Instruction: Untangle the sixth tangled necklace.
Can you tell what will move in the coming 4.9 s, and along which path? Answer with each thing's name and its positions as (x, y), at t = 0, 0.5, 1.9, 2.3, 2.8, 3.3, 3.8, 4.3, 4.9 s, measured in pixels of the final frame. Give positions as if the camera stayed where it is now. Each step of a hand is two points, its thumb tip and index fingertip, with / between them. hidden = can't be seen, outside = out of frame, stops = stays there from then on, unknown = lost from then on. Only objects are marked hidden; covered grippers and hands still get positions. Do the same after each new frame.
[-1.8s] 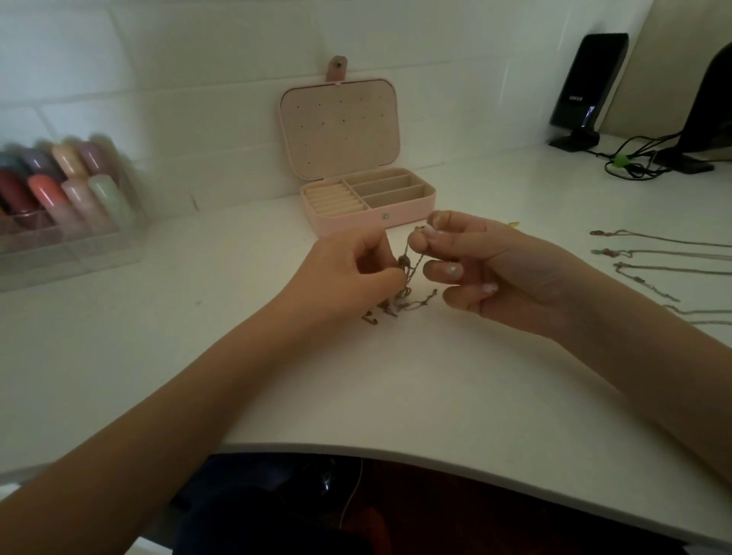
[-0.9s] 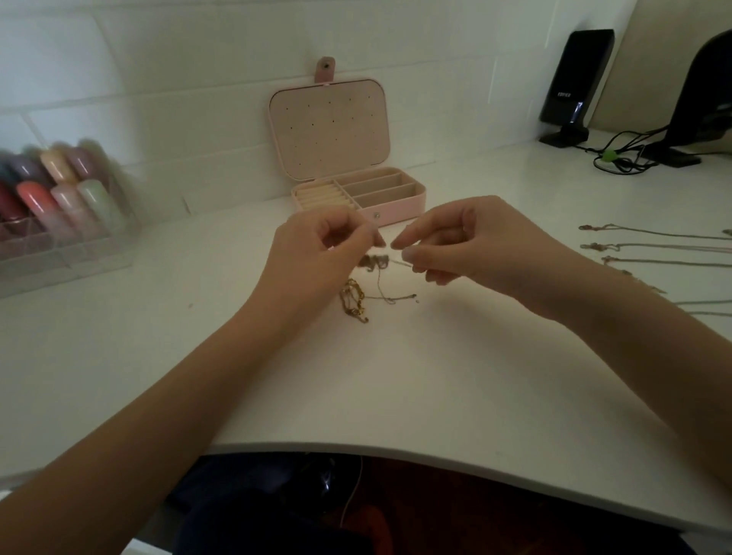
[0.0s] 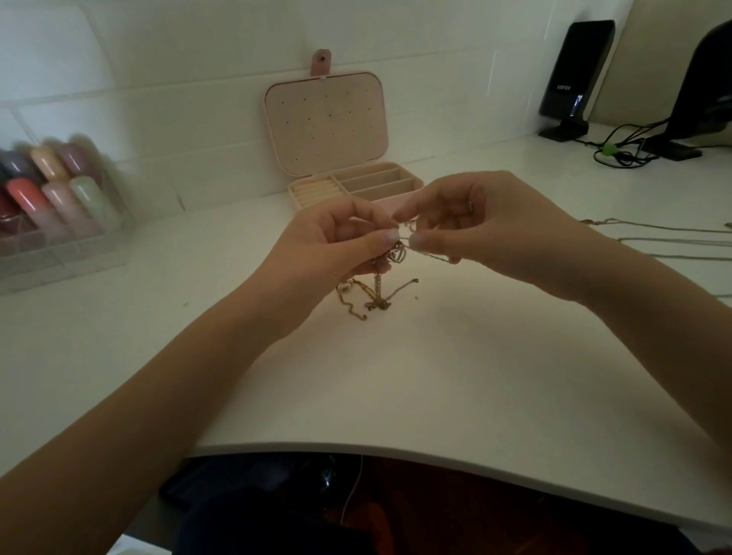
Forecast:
tangled bunch of gold and silver necklaces: (384, 269) (385, 269) (388, 268) (392, 269) (393, 272) (393, 265) (394, 266) (400, 267) (402, 277)
left hand: (398, 240)/(394, 232) (398, 242)/(404, 232) (386, 226)/(387, 215) (389, 229)/(389, 217) (391, 245)/(389, 225) (394, 235)/(401, 230) (388, 235)/(389, 237) (393, 238)/(397, 227) (392, 250)/(394, 247)
right hand: (406, 242)/(394, 220) (409, 255)/(404, 259) (398, 249)/(400, 253) (397, 239)/(405, 248) (398, 260)/(399, 261) (401, 244)/(398, 246) (400, 236)/(392, 235) (409, 237)/(408, 242) (401, 247)/(407, 255)

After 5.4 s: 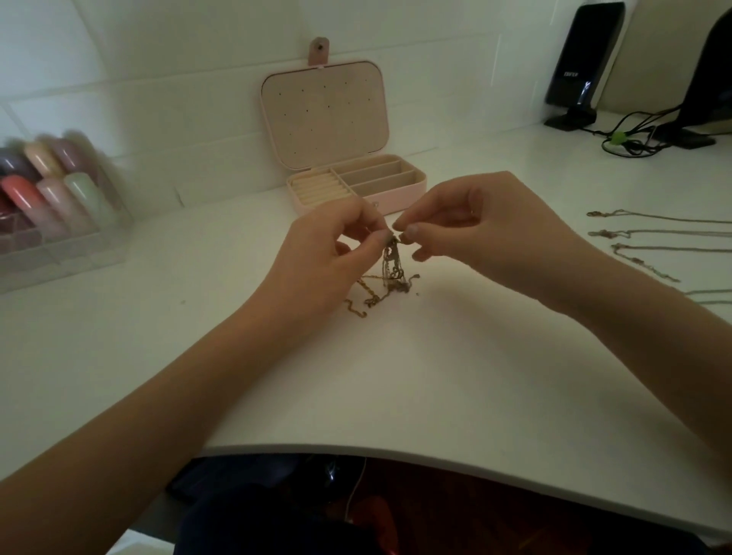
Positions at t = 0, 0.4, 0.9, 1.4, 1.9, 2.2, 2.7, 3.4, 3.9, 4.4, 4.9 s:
left hand: (384, 231)/(388, 240) (395, 233)/(393, 242) (386, 238)/(393, 248) (382, 238)/(383, 247) (387, 242)/(383, 250) (385, 242)/(381, 251) (374, 228)/(389, 229) (371, 229)/(378, 217) (368, 229)/(389, 222) (387, 251)/(382, 251) (392, 242)/(379, 228)
right hand: (403, 232)/(395, 229) (402, 233)/(398, 238) (399, 245)/(394, 248) (419, 226)/(410, 235) (402, 230)/(403, 239) (402, 230)/(402, 231) (398, 248)/(403, 254) (386, 259)/(380, 246) (389, 237)/(392, 242) (397, 246)/(394, 253) (403, 230)/(405, 219)

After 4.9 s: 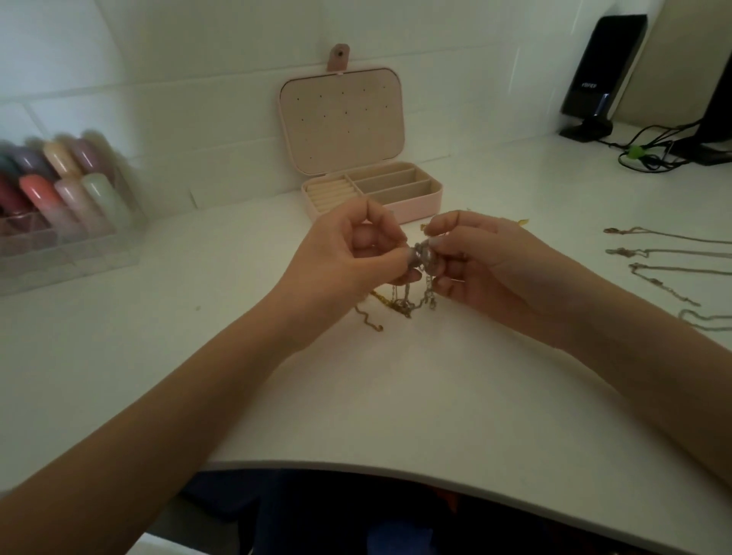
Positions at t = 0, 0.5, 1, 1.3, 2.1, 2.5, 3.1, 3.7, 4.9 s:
tangled bunch of gold and silver necklaces: (412, 278) (405, 276) (408, 258) (412, 271) (419, 283) (421, 284) (400, 258) (415, 251) (429, 279)
left hand: (411, 257)/(400, 243) (411, 255)/(403, 234) (399, 279)/(423, 251) (432, 252)/(417, 261) (420, 239)/(416, 274) (417, 283)/(405, 286) (390, 261)/(402, 254) (402, 230)/(418, 237) (433, 268)/(429, 271)
right hand: (422, 245)/(426, 234) (412, 263)/(410, 266) (433, 226)/(449, 228) (421, 244)/(443, 213) (430, 275)/(425, 280) (433, 262)/(429, 285) (423, 228)/(415, 235) (432, 209)/(439, 230) (424, 212)/(431, 248)

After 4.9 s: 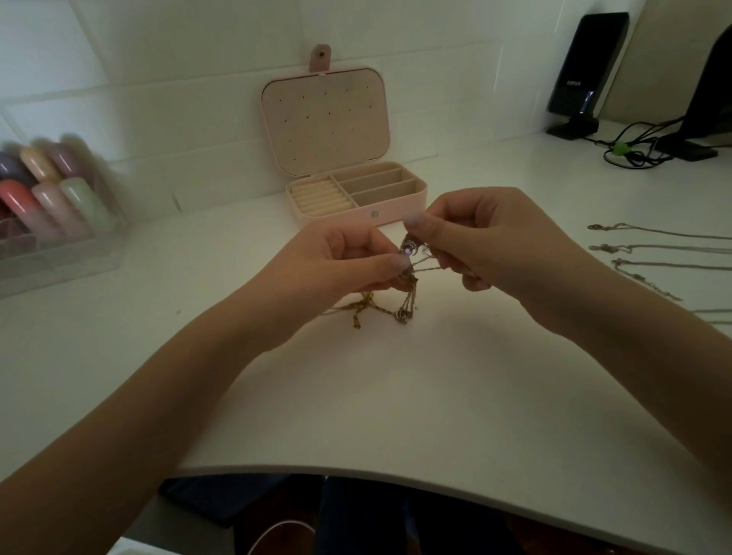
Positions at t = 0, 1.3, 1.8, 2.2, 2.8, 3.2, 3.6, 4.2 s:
tangled bunch of gold and silver necklaces: (407, 278) (377, 281) (386, 268) (395, 281) (396, 284) (394, 283) (399, 282) (388, 287)
left hand: (410, 267)/(408, 270) (391, 240)/(395, 252) (389, 237)/(388, 258) (404, 259)/(395, 269) (398, 270)/(382, 244) (397, 272)/(405, 261) (400, 281)/(401, 269) (394, 246)/(389, 253)
right hand: (400, 211)/(409, 246) (380, 236)/(383, 263) (398, 240)/(401, 249) (395, 243)/(397, 260) (398, 239)/(401, 265) (397, 247)/(410, 261) (401, 224)/(424, 263) (388, 243)/(397, 275)

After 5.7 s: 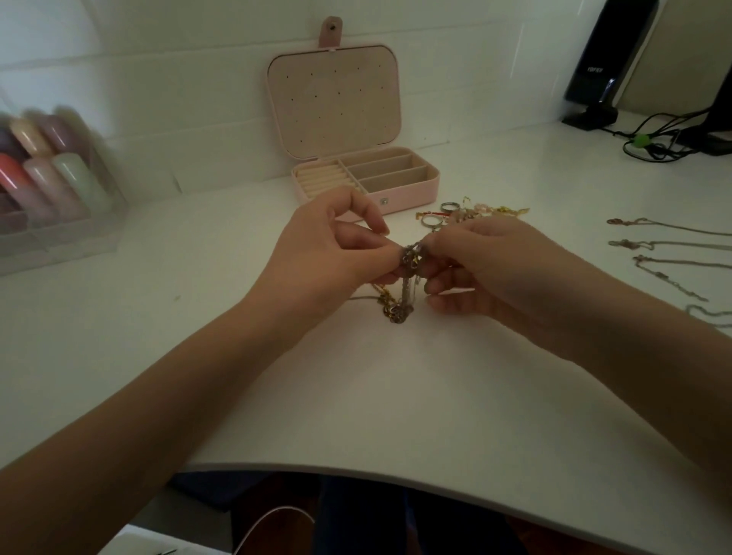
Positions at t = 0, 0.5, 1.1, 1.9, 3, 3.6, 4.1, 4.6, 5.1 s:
tangled bunch of gold and silver necklaces: (408, 280) (406, 267) (408, 267) (391, 272) (376, 249) (410, 259) (415, 265) (426, 245) (425, 278)
left hand: (399, 254)/(386, 234) (392, 251)/(393, 229) (423, 258)/(408, 251) (437, 250)/(423, 252) (354, 185)/(366, 195) (423, 252)/(418, 244) (414, 268)/(416, 255) (366, 247)/(405, 232) (432, 260)/(414, 263)
right hand: (417, 247)/(410, 265) (480, 219)/(480, 220) (449, 204)/(436, 204) (443, 188)/(389, 188) (440, 198)/(420, 191) (410, 226)/(421, 247) (426, 234)/(423, 243) (447, 190)/(445, 214) (428, 238)/(438, 265)

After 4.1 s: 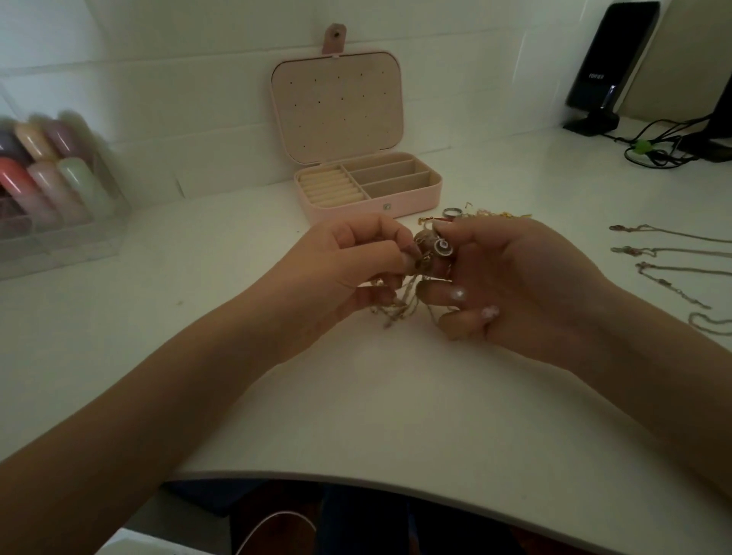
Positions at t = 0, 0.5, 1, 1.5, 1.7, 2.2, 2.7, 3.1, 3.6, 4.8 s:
tangled bunch of gold and silver necklaces: (419, 272) (429, 252) (429, 285) (436, 292) (440, 292) (439, 285) (430, 285) (424, 297) (426, 287) (431, 275)
left hand: (417, 275)/(419, 263) (370, 254)/(409, 239) (435, 266)/(417, 270) (437, 286)/(426, 278) (433, 293)/(432, 270) (430, 261)/(431, 268) (435, 273)/(409, 261) (425, 294)/(388, 266) (424, 290)/(445, 271) (441, 265)/(426, 259)
right hand: (429, 241)/(426, 250) (451, 197)/(449, 221) (431, 245)/(441, 272) (441, 250)/(428, 273) (446, 245)/(433, 268) (447, 241)/(441, 265) (443, 257)/(442, 271) (431, 282)/(425, 284) (437, 256)/(445, 263) (442, 244)/(436, 261)

